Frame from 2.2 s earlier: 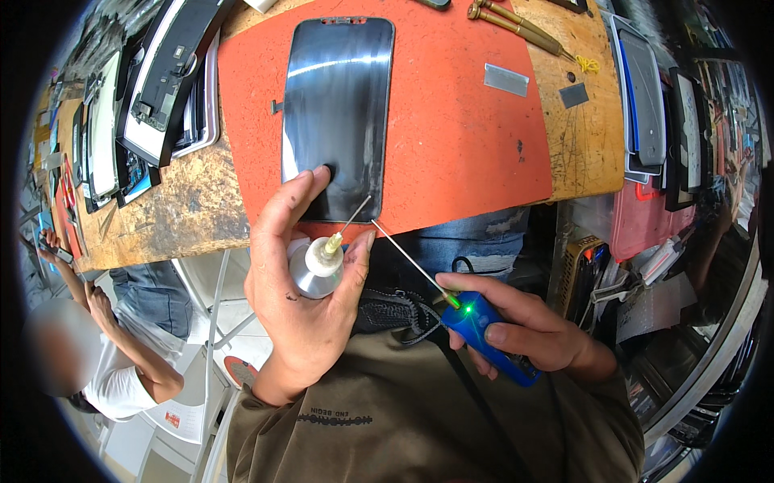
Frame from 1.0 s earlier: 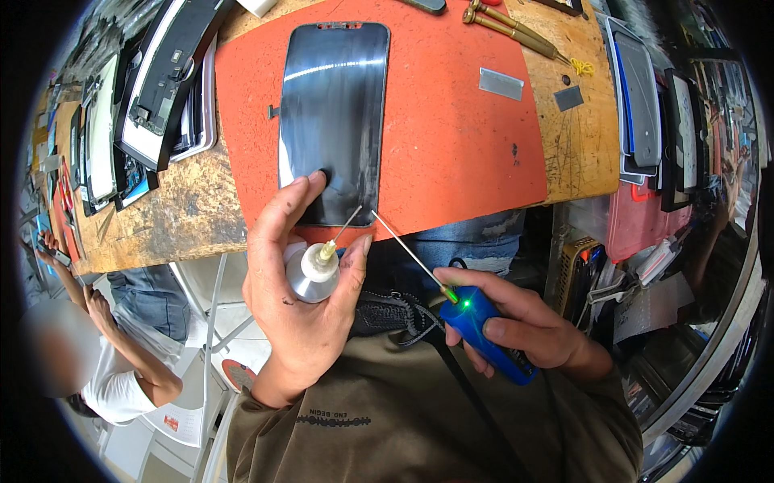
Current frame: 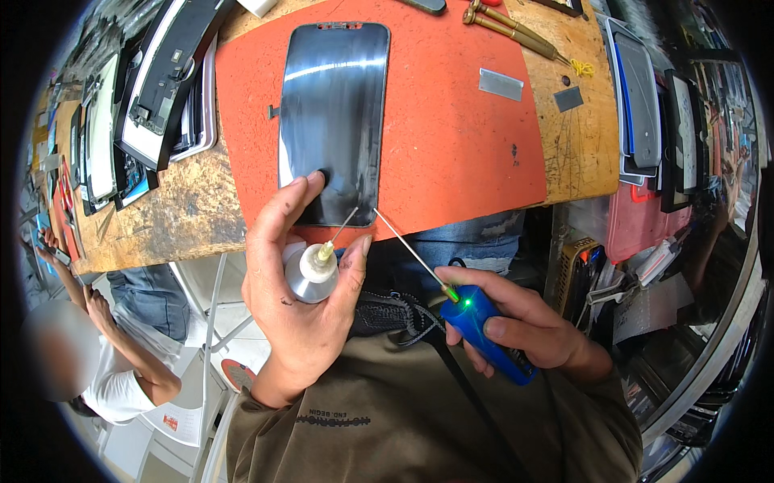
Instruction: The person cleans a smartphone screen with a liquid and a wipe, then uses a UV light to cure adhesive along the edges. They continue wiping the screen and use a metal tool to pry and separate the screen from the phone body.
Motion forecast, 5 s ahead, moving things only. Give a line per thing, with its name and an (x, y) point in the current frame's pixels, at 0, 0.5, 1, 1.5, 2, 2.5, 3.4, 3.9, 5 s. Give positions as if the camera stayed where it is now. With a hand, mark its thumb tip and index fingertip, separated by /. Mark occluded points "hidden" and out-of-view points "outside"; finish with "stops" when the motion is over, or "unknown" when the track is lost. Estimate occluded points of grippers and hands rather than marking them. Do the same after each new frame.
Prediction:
clear needle-tip bottle: (312, 272) (311, 271) (311, 271) (311, 273) (233, 288) (221, 332) (271, 302) (284, 289) (162, 245)
blue electric tool with metal rod: hidden hidden (487, 335) (485, 336) outside outside outside stops
small white wipe: hidden hidden hidden hidden hidden hidden (398, 126) (382, 135) (360, 216)

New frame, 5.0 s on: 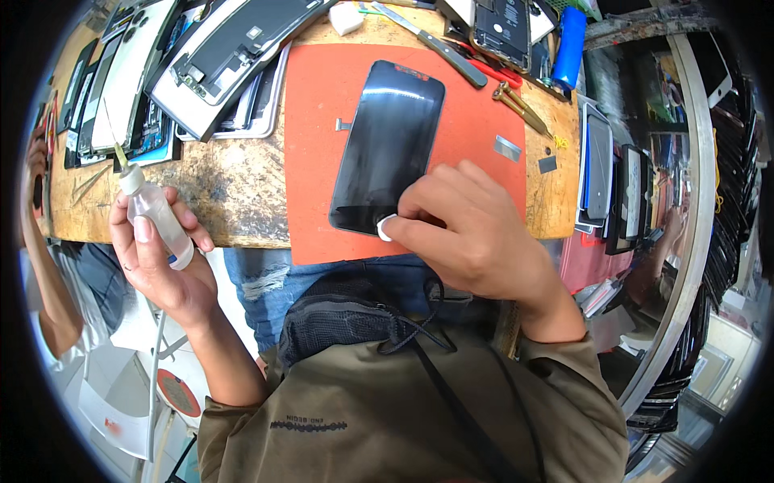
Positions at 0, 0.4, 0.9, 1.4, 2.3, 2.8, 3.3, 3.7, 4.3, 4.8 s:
small white wipe: (386, 227) (369, 224) (367, 215) (390, 227) (395, 228) (389, 227) (406, 227) (397, 241) (398, 237) (406, 240)
right hand: (394, 236)/(385, 226) (394, 233)/(380, 223) (394, 229)/(386, 212) (417, 240)/(409, 228) (417, 252)/(409, 238) (413, 242)/(406, 227) (428, 243)/(423, 226) (421, 253)/(414, 241) (425, 251)/(415, 238) (427, 253)/(422, 242)

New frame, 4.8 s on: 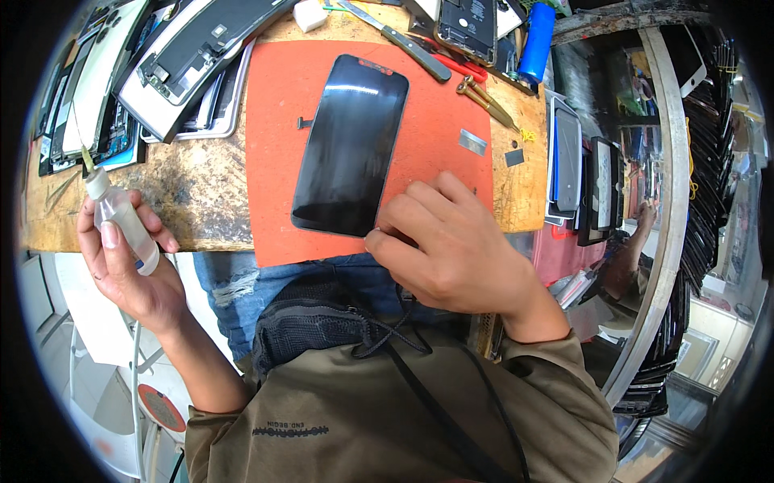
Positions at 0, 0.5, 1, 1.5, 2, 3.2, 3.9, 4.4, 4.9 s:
small white wipe: (372, 244) (379, 247) (371, 240) (343, 223) (351, 212) (357, 186) (379, 124) (296, 213) (349, 219)
right hand: (394, 256)/(388, 245) (405, 258)/(394, 244) (397, 252)/(390, 239) (364, 234)/(362, 227) (369, 221)/(376, 219) (372, 196)/(392, 191) (387, 134)/(409, 138) (321, 225)/(329, 217) (365, 232)/(374, 225)

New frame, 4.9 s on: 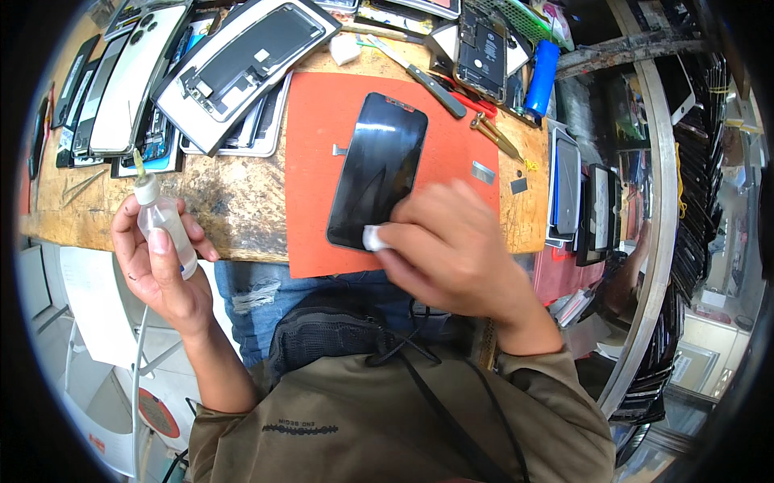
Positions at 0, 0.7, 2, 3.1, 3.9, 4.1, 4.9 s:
black smartphone screen: (377, 171) (377, 171) (377, 171) (377, 171) (365, 208) (368, 206) (355, 206)
clear needle-tip bottle: (167, 231) (164, 239) (165, 256) (176, 192) stops
small white wipe: (374, 238) (432, 105) (425, 88) hidden hidden hidden hidden
silver razor blade: (483, 173) hidden hidden hidden (468, 170) (473, 171) (444, 214)
left hand: (151, 230)/(138, 189) (150, 234)/(137, 197) (152, 259)/(135, 218) (205, 256)/(151, 249) (309, 247)/(383, 175) (339, 270)/(408, 185) (360, 292)/(414, 217)
right hand: (387, 250)/(396, 243) (431, 117)/(441, 109) (430, 99)/(439, 84) (422, 138)/(404, 89) (468, 175)/(472, 164) (472, 168)/(480, 157) (433, 296)/(439, 280)

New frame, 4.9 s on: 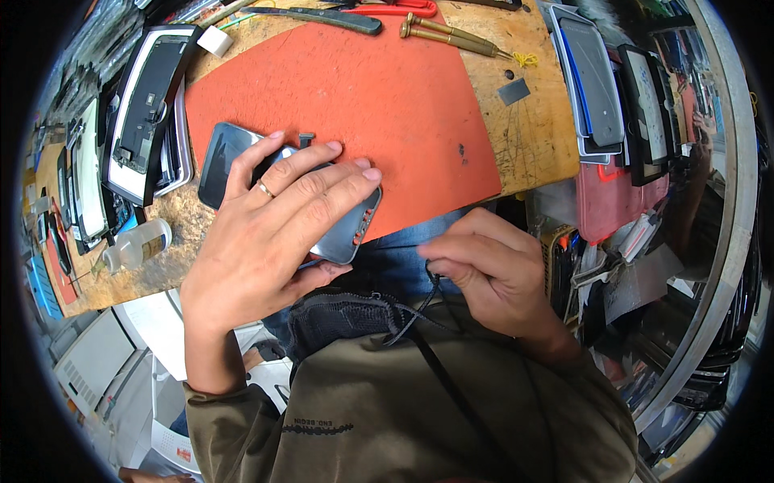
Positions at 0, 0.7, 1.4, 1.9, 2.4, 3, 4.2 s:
silver razor blade: (407, 160) (387, 221) (385, 222) (384, 224) (384, 229) (385, 228) (380, 223)
left hand: (340, 277)/(365, 179) (349, 274)/(357, 198) (351, 277)/(353, 197) (350, 276)/(353, 195) stops
right hand: (425, 267)/(423, 249) (402, 228)/(400, 215) (404, 222)/(399, 216) (403, 224)/(398, 217) (403, 233)/(398, 221) (404, 231)/(399, 220) (396, 226)/(394, 214)

